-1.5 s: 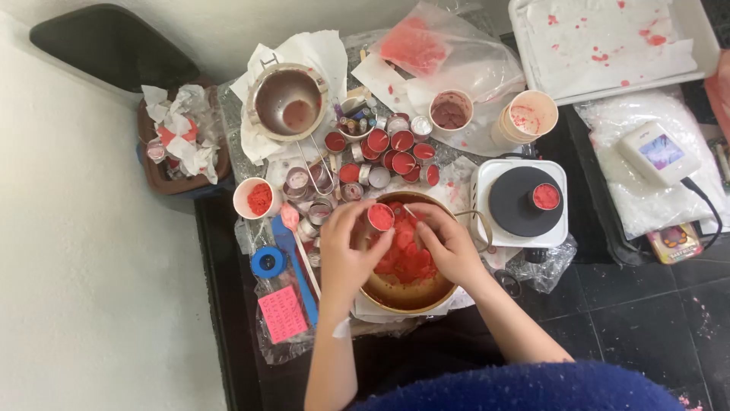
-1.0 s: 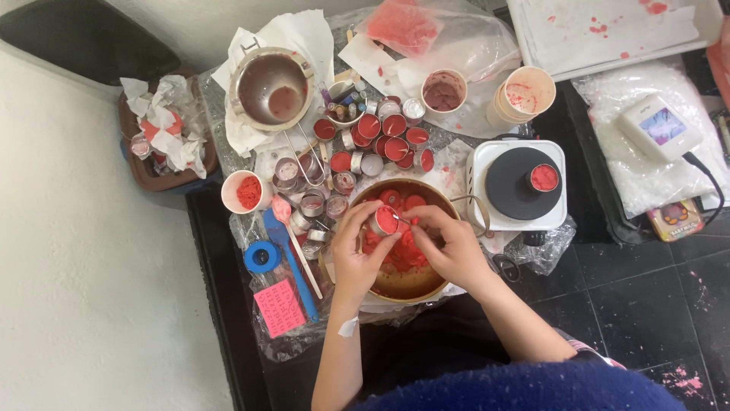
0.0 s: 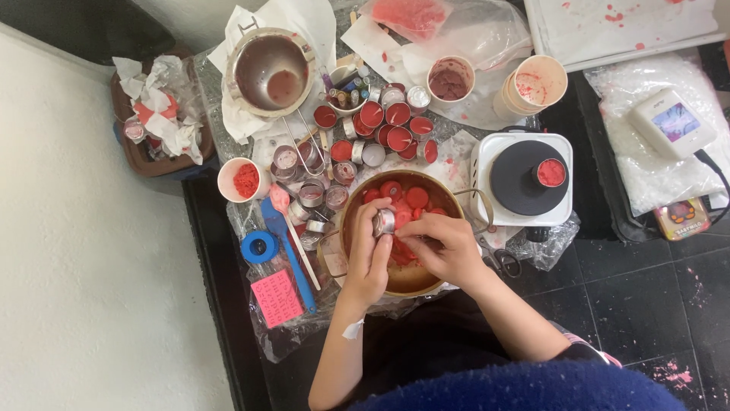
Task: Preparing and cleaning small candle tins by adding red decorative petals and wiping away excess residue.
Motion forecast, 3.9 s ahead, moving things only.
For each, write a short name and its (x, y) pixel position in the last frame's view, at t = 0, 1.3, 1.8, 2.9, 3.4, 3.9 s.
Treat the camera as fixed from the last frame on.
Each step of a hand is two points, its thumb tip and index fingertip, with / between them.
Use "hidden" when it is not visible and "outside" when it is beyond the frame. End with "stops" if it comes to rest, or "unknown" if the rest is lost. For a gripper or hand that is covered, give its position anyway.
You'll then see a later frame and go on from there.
small metal tealight tin with red wax: (384, 221) (391, 235) (391, 239) (382, 244) (389, 248) (389, 252)
left hand: (387, 237)/(385, 202) (405, 242)/(399, 221) (393, 255)/(399, 206) (381, 253)/(386, 236) (405, 255)/(393, 238) (407, 256)/(394, 241)
right hand: (406, 238)/(404, 231) (410, 237)/(410, 231) (416, 230)/(417, 209) (409, 253)/(403, 244) (419, 248)/(412, 245) (415, 242)/(411, 241)

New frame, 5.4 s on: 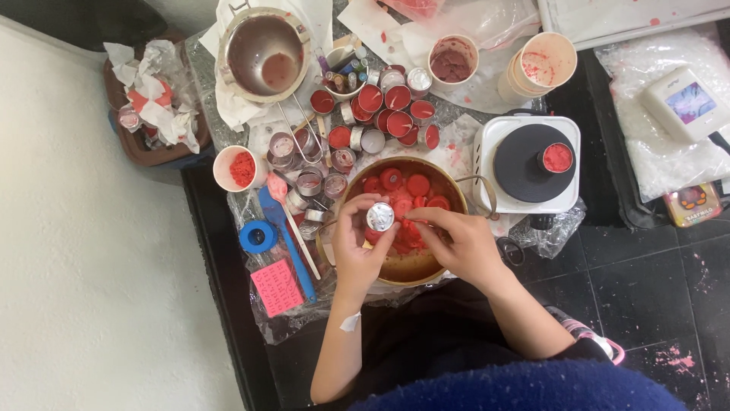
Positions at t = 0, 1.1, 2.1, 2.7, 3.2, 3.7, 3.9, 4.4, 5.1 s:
small metal tealight tin with red wax: (380, 217) (393, 227) (391, 227) (390, 226) (388, 235) (395, 232) (401, 233) (397, 229) (397, 229)
left hand: (399, 227)/(373, 203) (410, 240)/(388, 213) (405, 242)/(389, 210) (398, 241)/(393, 206) (403, 251)/(386, 221) (407, 251)/(394, 215) (411, 251)/(401, 208) (408, 247)/(395, 198) (409, 245)/(396, 208)
right hand: (420, 227)/(412, 213) (423, 218)/(415, 208) (424, 227)/(418, 219) (425, 230)/(419, 222) (426, 234)/(419, 227) (425, 222)/(418, 219) (419, 221)/(416, 216) (418, 231)/(414, 224) (417, 236)/(412, 227)

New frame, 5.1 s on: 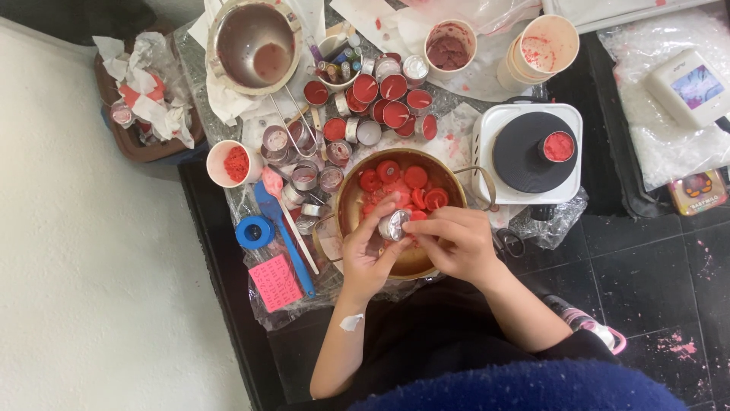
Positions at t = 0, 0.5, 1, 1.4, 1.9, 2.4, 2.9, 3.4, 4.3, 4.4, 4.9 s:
small metal tealight tin with red wax: (395, 225) (380, 223) (383, 223) (371, 224) (371, 214) (373, 215) (378, 224) (382, 226) (380, 224) (380, 224) (385, 229)
left hand: (407, 240)/(394, 204) (386, 234)/(386, 208) (405, 222)/(402, 211) (392, 215)/(392, 212) (373, 226)/(370, 194) (383, 223)/(373, 201) (393, 231)/(387, 207) (393, 234)/(392, 214) (392, 229)/(385, 209) (391, 230)/(386, 209) (397, 235)/(392, 213)
right hand: (415, 232)/(410, 224) (425, 222)/(418, 214) (423, 221)/(410, 203) (424, 225)/(413, 205) (423, 222)/(410, 205) (422, 220)/(413, 197) (420, 229)/(412, 219) (418, 234)/(408, 224) (417, 232)/(403, 222) (417, 232)/(404, 223) (423, 236)/(409, 228)

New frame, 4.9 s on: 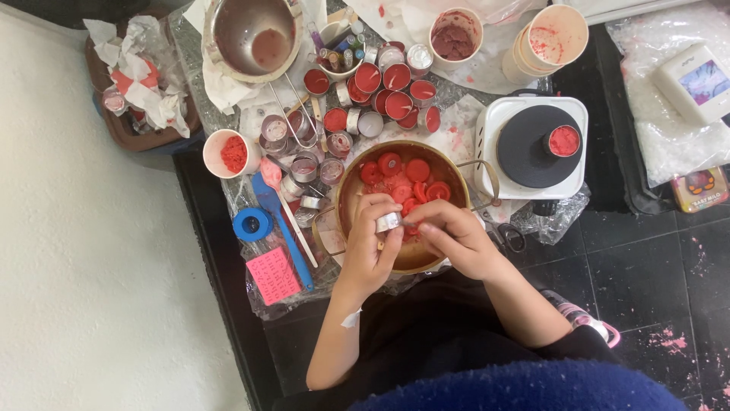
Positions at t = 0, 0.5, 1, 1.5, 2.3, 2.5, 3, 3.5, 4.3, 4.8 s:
left hand: (400, 229)/(395, 206) (399, 229)/(394, 208) (398, 224)/(394, 191) (389, 221)/(378, 204) (397, 224)/(389, 205) (395, 223)/(385, 204) (397, 224)/(386, 208) (399, 226)/(388, 209) (393, 221)/(382, 206) (381, 220)/(377, 201)
right hand: (426, 229)/(411, 221) (422, 229)/(409, 220) (430, 222)/(416, 211) (423, 224)/(416, 214) (417, 224)/(410, 213) (423, 223)/(416, 214) (415, 223)/(409, 212) (421, 218)/(414, 209) (416, 219)/(409, 208) (411, 228)/(405, 218)

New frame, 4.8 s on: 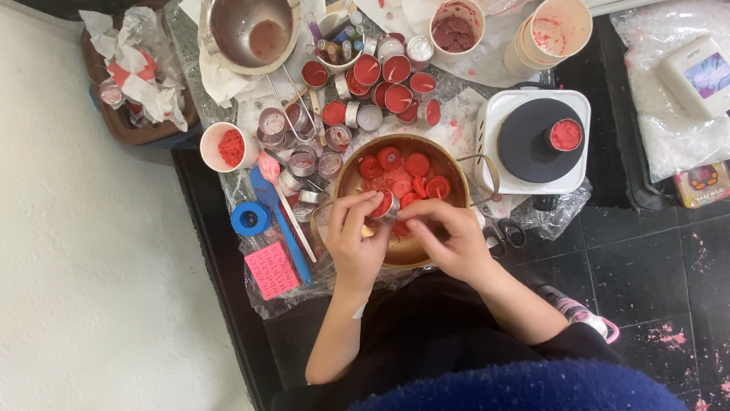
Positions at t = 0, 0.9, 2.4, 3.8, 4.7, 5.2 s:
small metal tealight tin with red wax: (383, 205) (386, 214) (414, 205) (399, 212) (397, 222) (400, 227)
small thin metal pick: hidden (416, 199) (427, 189) (418, 195) (407, 208) (410, 215)
left hand: (382, 215)/(377, 196) (412, 216)/(394, 206) (404, 222)/(392, 195) (406, 233)/(375, 197) (402, 241)/(389, 204) (400, 244)/(397, 205)
right hand: (412, 223)/(406, 214) (433, 209)/(431, 199) (428, 212)/(421, 189) (430, 213)/(422, 190) (424, 216)/(417, 212) (425, 222)/(420, 218)

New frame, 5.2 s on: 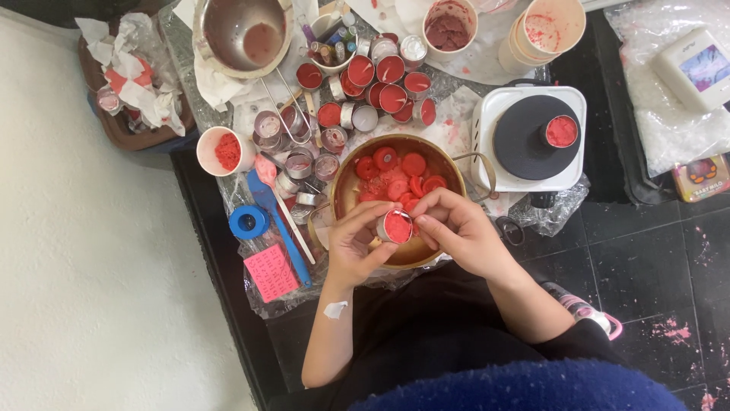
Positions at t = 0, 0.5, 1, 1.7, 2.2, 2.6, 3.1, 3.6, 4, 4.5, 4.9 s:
small metal tealight tin with red wax: (396, 227) (398, 224) (397, 227) (395, 220) (393, 229) (394, 231) (387, 220) (387, 227) (381, 230) (373, 215) (379, 220)
small thin metal pick: (405, 215) (408, 213) (407, 214) (405, 209) (404, 216) (403, 219) (399, 209) (394, 216) (389, 223) (385, 201) (391, 207)
left hand: (396, 244)/(392, 206) (402, 242)/(391, 206) (400, 246)/(390, 209) (396, 234)/(391, 198) (388, 241)/(396, 206) (386, 241)/(399, 210) (377, 224)/(385, 199) (376, 234)/(389, 208) (363, 227)/(383, 207) (352, 215)/(379, 188) (365, 219)/(385, 199)
right hand: (420, 221)/(415, 217) (423, 215)/(416, 216) (420, 219)/(417, 218) (420, 214)/(415, 213) (418, 220)/(416, 220) (418, 224)/(417, 221) (417, 216)/(413, 213) (410, 221)/(408, 220) (407, 229)/(407, 224) (423, 216)/(396, 195) (410, 214)/(405, 214)

